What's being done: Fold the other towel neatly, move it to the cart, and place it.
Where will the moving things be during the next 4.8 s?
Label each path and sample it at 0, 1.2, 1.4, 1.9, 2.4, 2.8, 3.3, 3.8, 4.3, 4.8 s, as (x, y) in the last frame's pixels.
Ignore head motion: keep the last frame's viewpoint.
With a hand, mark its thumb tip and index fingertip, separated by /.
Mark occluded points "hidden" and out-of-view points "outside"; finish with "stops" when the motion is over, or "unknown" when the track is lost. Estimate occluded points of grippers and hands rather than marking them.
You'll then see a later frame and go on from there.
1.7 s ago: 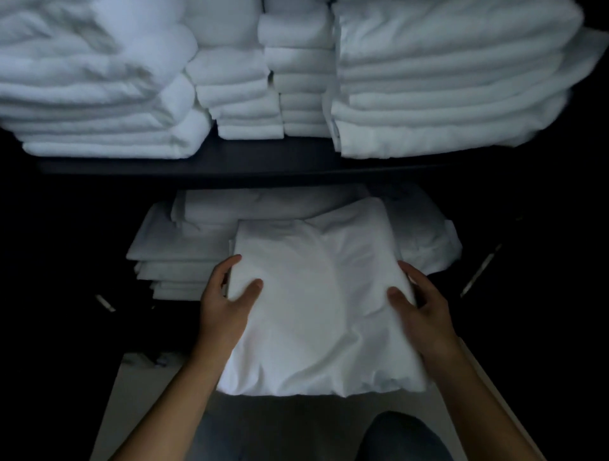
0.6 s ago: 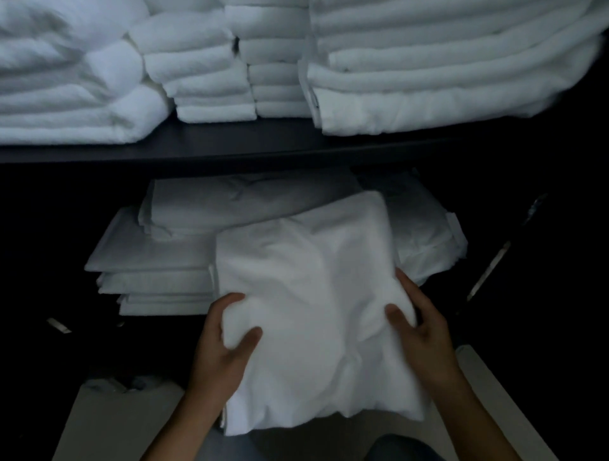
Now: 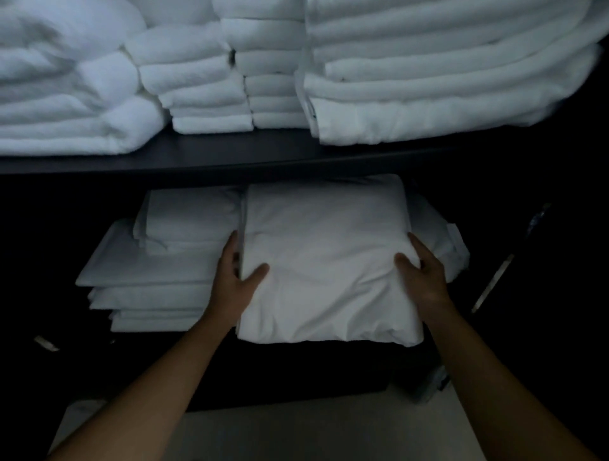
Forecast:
folded white towel: (326, 261) (331, 267) (332, 265) (335, 233) (342, 217) (338, 219) (341, 220) (389, 40) (389, 40) hidden
left hand: (268, 266)/(240, 232) (277, 309)/(269, 278) (279, 299)/(270, 275) (274, 234)/(262, 211) (280, 223)/(272, 203) (285, 242)/(270, 217) (283, 245)/(267, 220) (256, 128)/(234, 161) unknown
right hand: (398, 253)/(408, 236) (396, 301)/(411, 269) (401, 293)/(413, 263) (399, 242)/(403, 220) (404, 202)/(405, 185) (404, 233)/(410, 216) (405, 237)/(412, 222) (499, 112)/(483, 125) unknown

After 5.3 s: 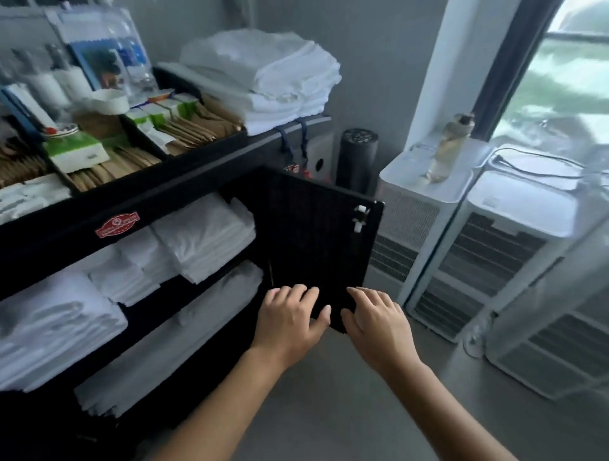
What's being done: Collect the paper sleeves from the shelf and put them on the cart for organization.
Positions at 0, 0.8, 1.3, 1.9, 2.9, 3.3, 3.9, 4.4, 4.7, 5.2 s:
left hand: (326, 306)/(314, 295) outside outside unknown
right hand: (346, 310)/(351, 291) outside outside unknown

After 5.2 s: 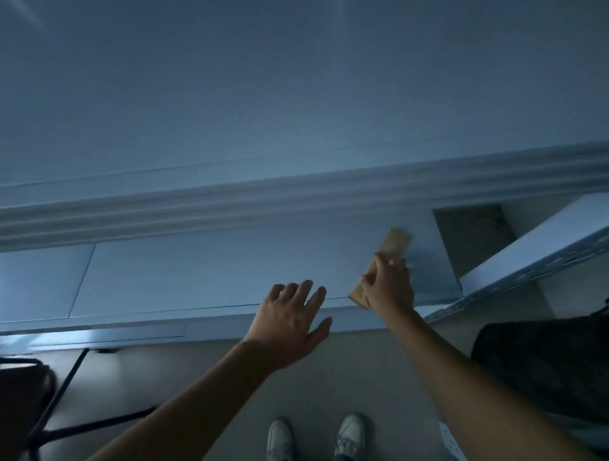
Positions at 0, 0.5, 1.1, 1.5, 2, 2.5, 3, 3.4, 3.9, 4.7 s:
long brown paper sleeve: (380, 267) (375, 264) (359, 276) (312, 336) (207, 382) (152, 414) outside outside outside outside
left hand: (328, 316)/(318, 289) (311, 307)/(302, 285) (277, 323)/(268, 300) (241, 379)/(231, 342) (66, 448)/(79, 386) outside unknown
right hand: (364, 275)/(374, 259) (372, 264)/(377, 258) (369, 307)/(360, 291) (339, 367)/(328, 346) (235, 420)/(218, 414) outside outside outside outside outside

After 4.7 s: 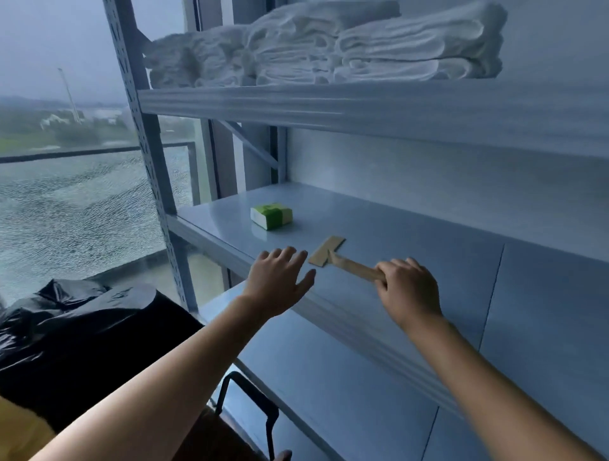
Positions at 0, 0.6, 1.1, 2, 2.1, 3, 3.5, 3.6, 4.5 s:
long brown paper sleeve: (364, 272) (385, 258) (397, 277) outside hidden hidden hidden hidden hidden
short brown paper sleeve: (326, 250) (330, 253) (341, 264) hidden hidden hidden hidden hidden hidden
left hand: (314, 273)/(301, 260) (336, 249)/(333, 238) (326, 263)/(329, 266) unknown
right hand: (382, 284)/(383, 282) (400, 271)/(401, 268) (414, 291)/(415, 286) outside unknown

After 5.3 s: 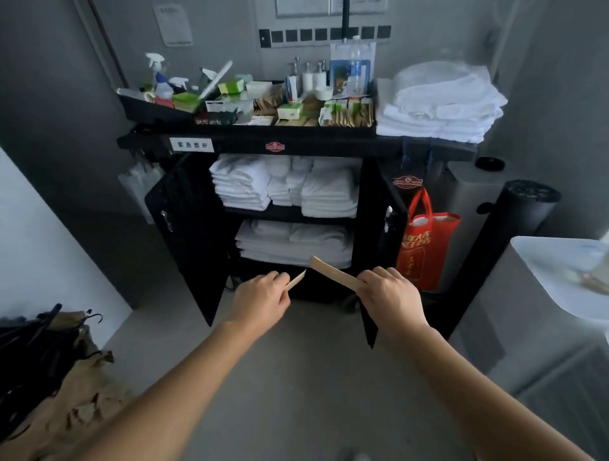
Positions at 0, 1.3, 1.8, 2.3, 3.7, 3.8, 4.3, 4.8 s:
long brown paper sleeve: (343, 278) (280, 186) (286, 152) (313, 98) (346, 104) stops
short brown paper sleeve: (294, 281) (254, 187) (261, 152) (288, 99) (312, 109) (312, 112) (309, 117) (310, 117)
left hand: (280, 296)/(277, 294) (247, 195)/(245, 193) (255, 158)/(252, 158) (286, 104)/(283, 105) (315, 107)/(312, 111) (316, 109)/(318, 108) (313, 117)/(307, 119) (314, 117)/(310, 118)
right hand: (363, 291)/(363, 288) (288, 193)/(288, 190) (294, 159)/(294, 158) (320, 110)/(322, 107) (351, 111)/(351, 107) (349, 114)/(348, 107) stops

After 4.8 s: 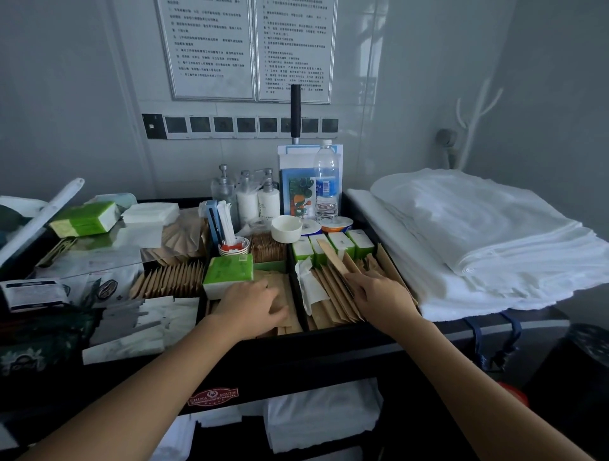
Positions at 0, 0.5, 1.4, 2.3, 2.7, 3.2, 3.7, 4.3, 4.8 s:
long brown paper sleeve: (341, 266) (338, 265) (343, 266) (297, 248) (261, 274) (266, 284) (270, 288) (275, 293) (275, 293)
short brown paper sleeve: (278, 298) (273, 302) (273, 299) (252, 271) (208, 265) (219, 267) (329, 268) hidden hidden
left hand: (289, 304)/(274, 295) (285, 310)/(272, 301) (286, 309)/(269, 304) (253, 291)/(255, 270) (196, 298)/(201, 286) (207, 297)/(212, 288) (323, 271)/(330, 259) (381, 308)/(375, 282) (351, 356)/(332, 337)
right hand: (357, 287)/(344, 276) (353, 288)/(342, 276) (353, 283)/(345, 271) (312, 270)/(306, 258) (264, 300)/(269, 293) (265, 307)/(269, 310) (369, 311)/(370, 307) (412, 336)/(407, 328) (377, 358)/(374, 333)

